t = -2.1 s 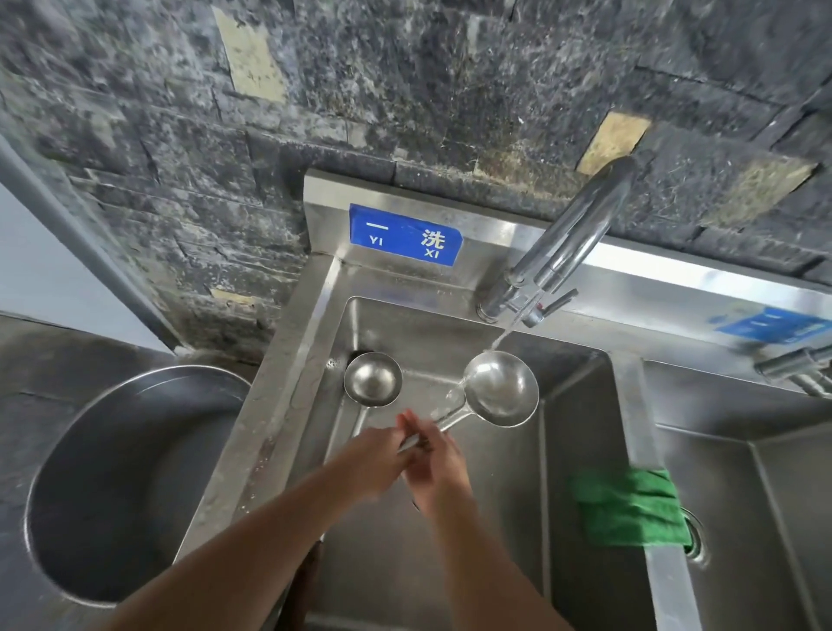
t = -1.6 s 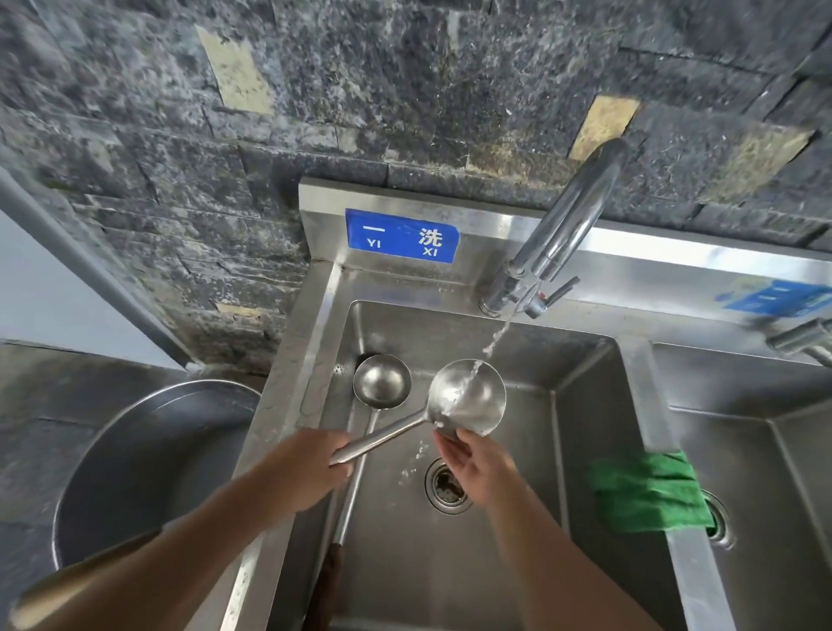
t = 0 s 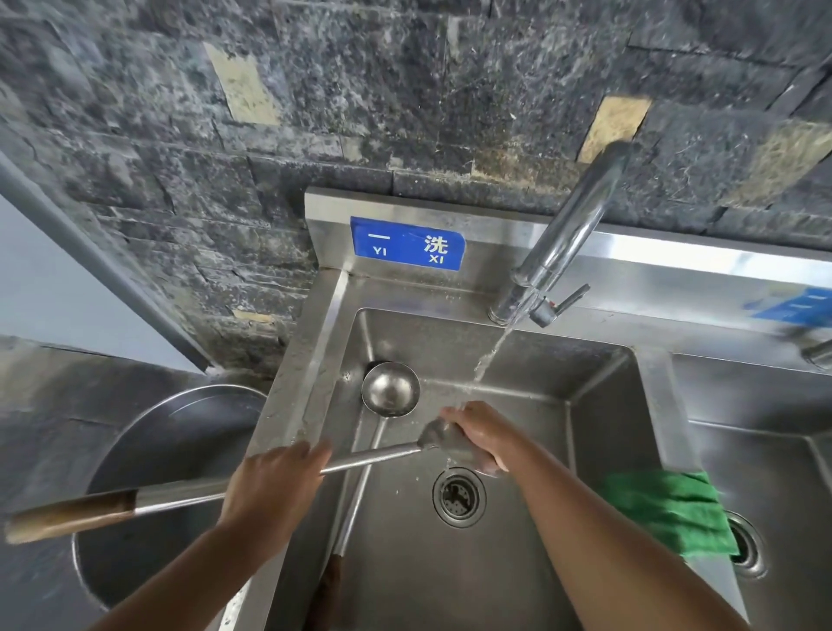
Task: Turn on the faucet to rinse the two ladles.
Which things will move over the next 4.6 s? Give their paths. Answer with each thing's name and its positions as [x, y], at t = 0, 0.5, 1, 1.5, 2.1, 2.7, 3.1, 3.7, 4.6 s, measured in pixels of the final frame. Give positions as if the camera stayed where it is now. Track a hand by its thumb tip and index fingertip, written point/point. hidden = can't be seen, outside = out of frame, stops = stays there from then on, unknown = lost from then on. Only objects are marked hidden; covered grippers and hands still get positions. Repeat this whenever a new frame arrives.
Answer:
steel ladle with wooden handle: [345, 462] [355, 466] [344, 472] [397, 494] [404, 496] [426, 460] [434, 486] [435, 496] [430, 493]
left hand: [298, 506]/[313, 474] [349, 472]/[331, 468] [331, 499]/[300, 512] [391, 533]/[370, 549] [399, 540]/[372, 560] [415, 474]/[434, 517] [437, 502]/[453, 496] [434, 524]/[445, 505] [419, 526]/[417, 519]
right hand: [446, 419]/[441, 435] [428, 417]/[439, 428] [455, 391]/[454, 405] [433, 431]/[421, 431] [486, 424]/[481, 402] [413, 470]/[400, 488] [425, 466]/[419, 475] [432, 465]/[425, 471] [427, 497]/[427, 517]

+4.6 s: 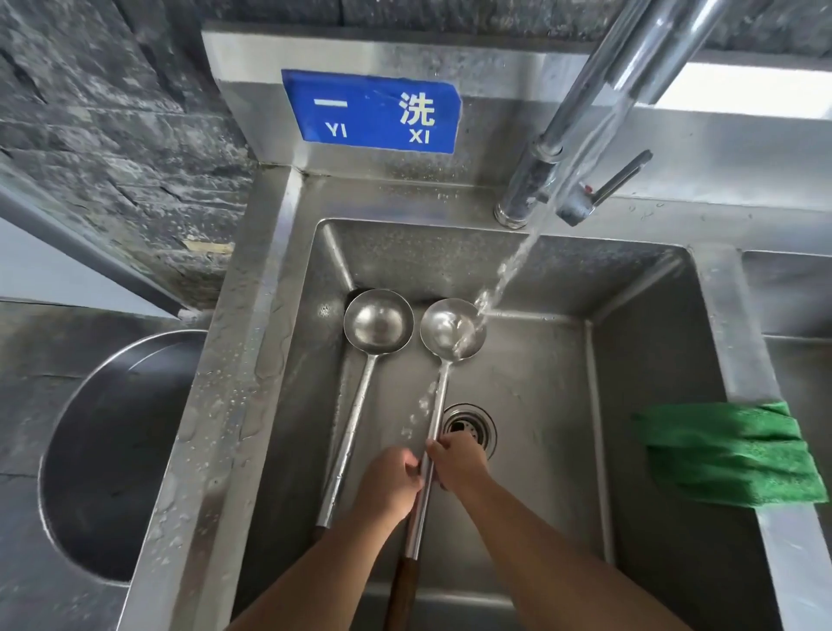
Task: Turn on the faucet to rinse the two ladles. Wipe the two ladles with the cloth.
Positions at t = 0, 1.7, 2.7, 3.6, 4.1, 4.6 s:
steel ladle with dark wooden handle: [351, 427] [351, 427] [351, 427] [364, 368] [436, 393] [637, 475]
left hand: [421, 477]/[419, 469] [523, 172]/[543, 156] [434, 277]/[418, 250] [361, 392]/[368, 409] [421, 400]/[410, 408] [550, 451]/[539, 460]
right hand: [429, 442]/[431, 464] [600, 184]/[603, 172] [491, 303]/[496, 295] [372, 398]/[365, 401] [439, 383]/[430, 373] [607, 435]/[579, 427]

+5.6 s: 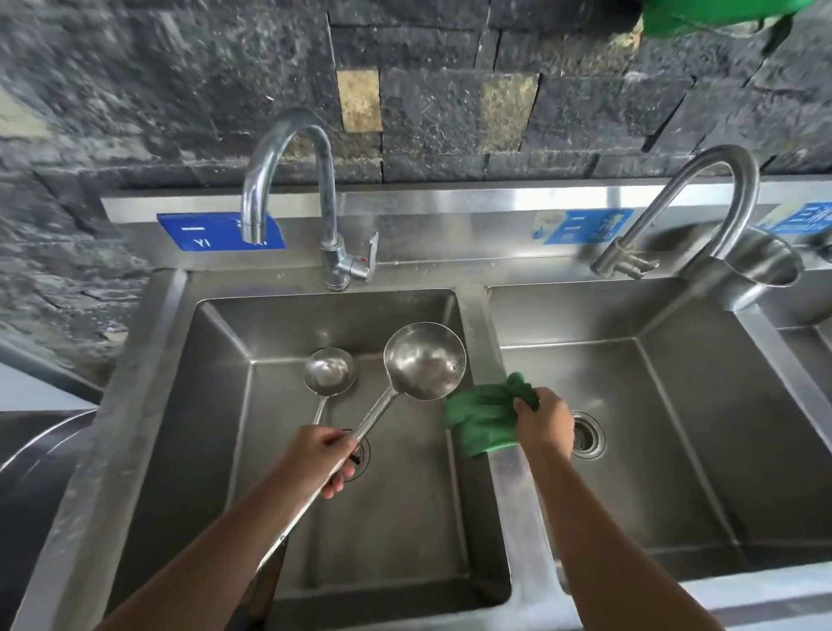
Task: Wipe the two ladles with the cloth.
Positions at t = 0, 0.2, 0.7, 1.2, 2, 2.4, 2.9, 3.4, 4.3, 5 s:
steel ladle with dark wooden handle: [361, 429] [339, 431] [273, 444] [265, 428] [290, 414] [273, 404] [279, 405] [254, 437] [166, 431] [177, 430]
green cloth: [489, 415] [483, 391] [374, 348] [347, 354] [360, 330] [314, 363] [313, 365] [254, 404] [243, 497] [235, 462]
left hand: [350, 444]/[352, 459] [331, 445]/[331, 464] [272, 459]/[257, 496] [261, 448]/[241, 483] [302, 425]/[289, 452] [284, 415]/[280, 440] [290, 407]/[287, 440] [216, 349]/[246, 371] [130, 317]/[160, 317] [166, 346]/[174, 365]
right hand: [520, 402]/[524, 405] [496, 369]/[497, 375] [327, 387]/[326, 346] [313, 361]/[330, 330] [331, 356]/[349, 331] [315, 349]/[323, 340] [291, 365]/[287, 370] [225, 386]/[232, 391] [225, 507]/[203, 498] [208, 473]/[212, 438]

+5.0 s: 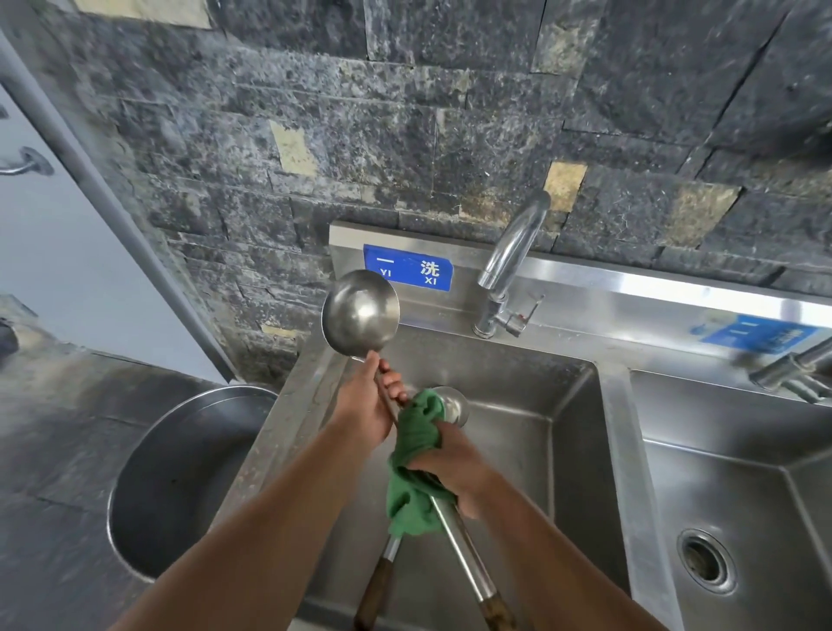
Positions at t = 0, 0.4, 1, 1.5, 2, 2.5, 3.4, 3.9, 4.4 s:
steel ladle with dark wooden handle: [397, 423] [375, 415] [330, 427] [431, 432] [425, 447] [445, 456] [421, 426] [415, 442] [415, 424]
green cloth: [416, 466] [410, 454] [482, 406] [489, 385] [445, 408] [459, 385] [504, 389] [504, 440] [503, 454]
left hand: [378, 352]/[387, 369] [355, 326]/[362, 342] [361, 356]/[376, 380] [439, 443]/[433, 446] [441, 448]/[420, 467] [457, 467]/[438, 478] [440, 436]/[437, 448] [427, 461]/[404, 469] [409, 436]/[396, 442]
right hand: [401, 468]/[402, 439] [387, 461]/[394, 439] [504, 373]/[474, 379] [462, 385]/[463, 383] [436, 439]/[443, 418] [447, 411]/[464, 407] [476, 389]/[487, 391] [490, 408]/[471, 413] [478, 400]/[456, 417]

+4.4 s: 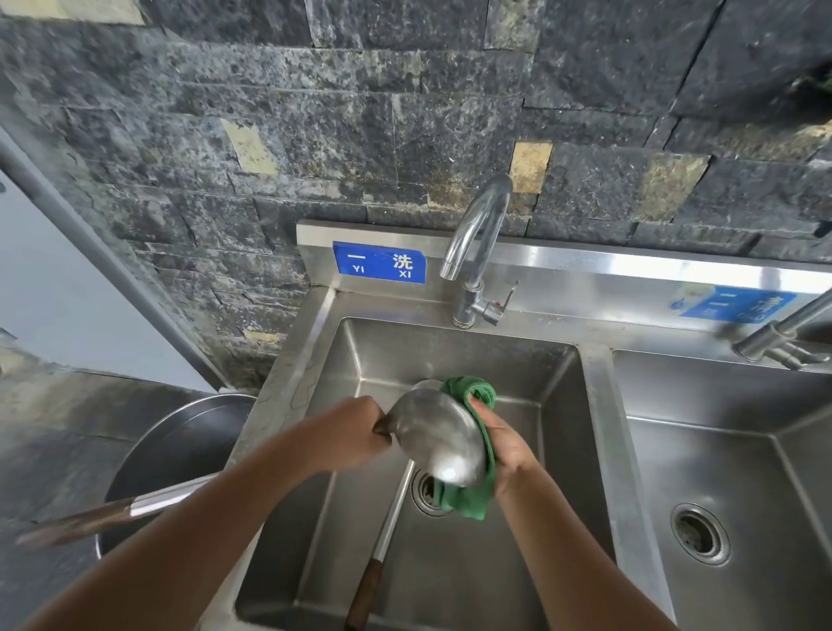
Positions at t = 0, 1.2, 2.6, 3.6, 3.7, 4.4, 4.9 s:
steel ladle with wooden handle: [397, 503] [397, 503] [397, 503] [397, 503] [397, 503] [377, 456] [392, 439]
steel ladle with dark wooden handle: [386, 425] [349, 473] [349, 478] [335, 452] [336, 453] [346, 464] [346, 464]
green cloth: [478, 449] [473, 454] [375, 472] [370, 470] [369, 472] [438, 488] [389, 520]
left hand: [381, 438]/[366, 446] [394, 423]/[383, 443] [347, 534]/[345, 510] [337, 499]/[329, 484] [338, 498]/[333, 483] [387, 569]/[383, 566] [399, 552]/[404, 554]
right hand: [450, 396]/[431, 415] [467, 424]/[473, 438] [354, 472]/[361, 468] [351, 470]/[365, 464] [348, 472]/[362, 466] [442, 466]/[439, 476] [404, 508]/[386, 526]

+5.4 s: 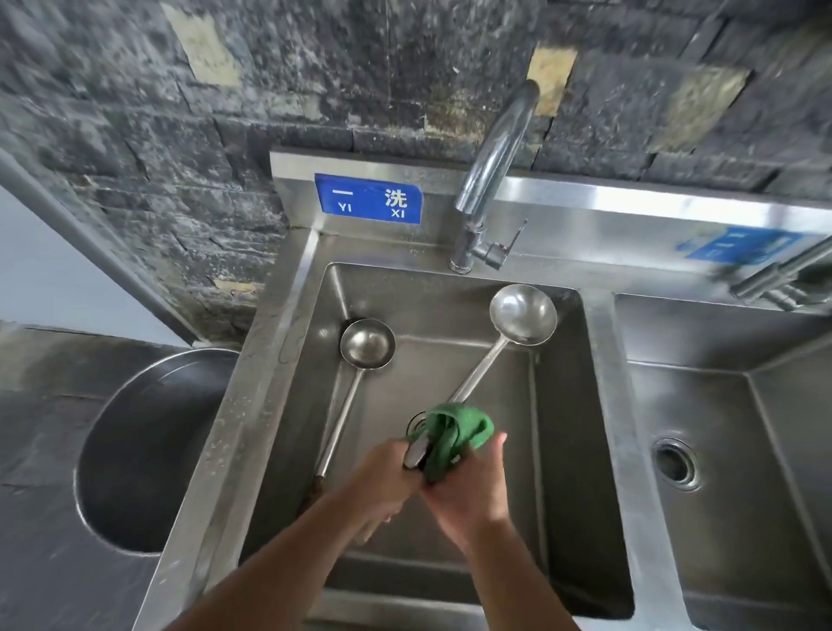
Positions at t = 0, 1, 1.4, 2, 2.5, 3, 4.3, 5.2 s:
steel ladle with wooden handle: [471, 381] [485, 376] [487, 372] [427, 432] [422, 451] [462, 373] [434, 417] [423, 430]
green cloth: [451, 435] [428, 420] [432, 405] [467, 390] [492, 391] [409, 428] [534, 365] [499, 366]
left hand: [422, 475]/[426, 471] [401, 470]/[406, 477] [387, 456]/[400, 450] [363, 479]/[379, 460] [345, 517]/[344, 500] [397, 472]/[365, 493] [423, 441]/[412, 456] [419, 451]/[396, 467]
right hand: [453, 417]/[452, 408] [419, 410]/[411, 412] [435, 398]/[423, 398] [460, 378]/[455, 374] [487, 376]/[493, 385] [397, 421]/[385, 417] [538, 353]/[523, 349] [500, 404]/[485, 401]

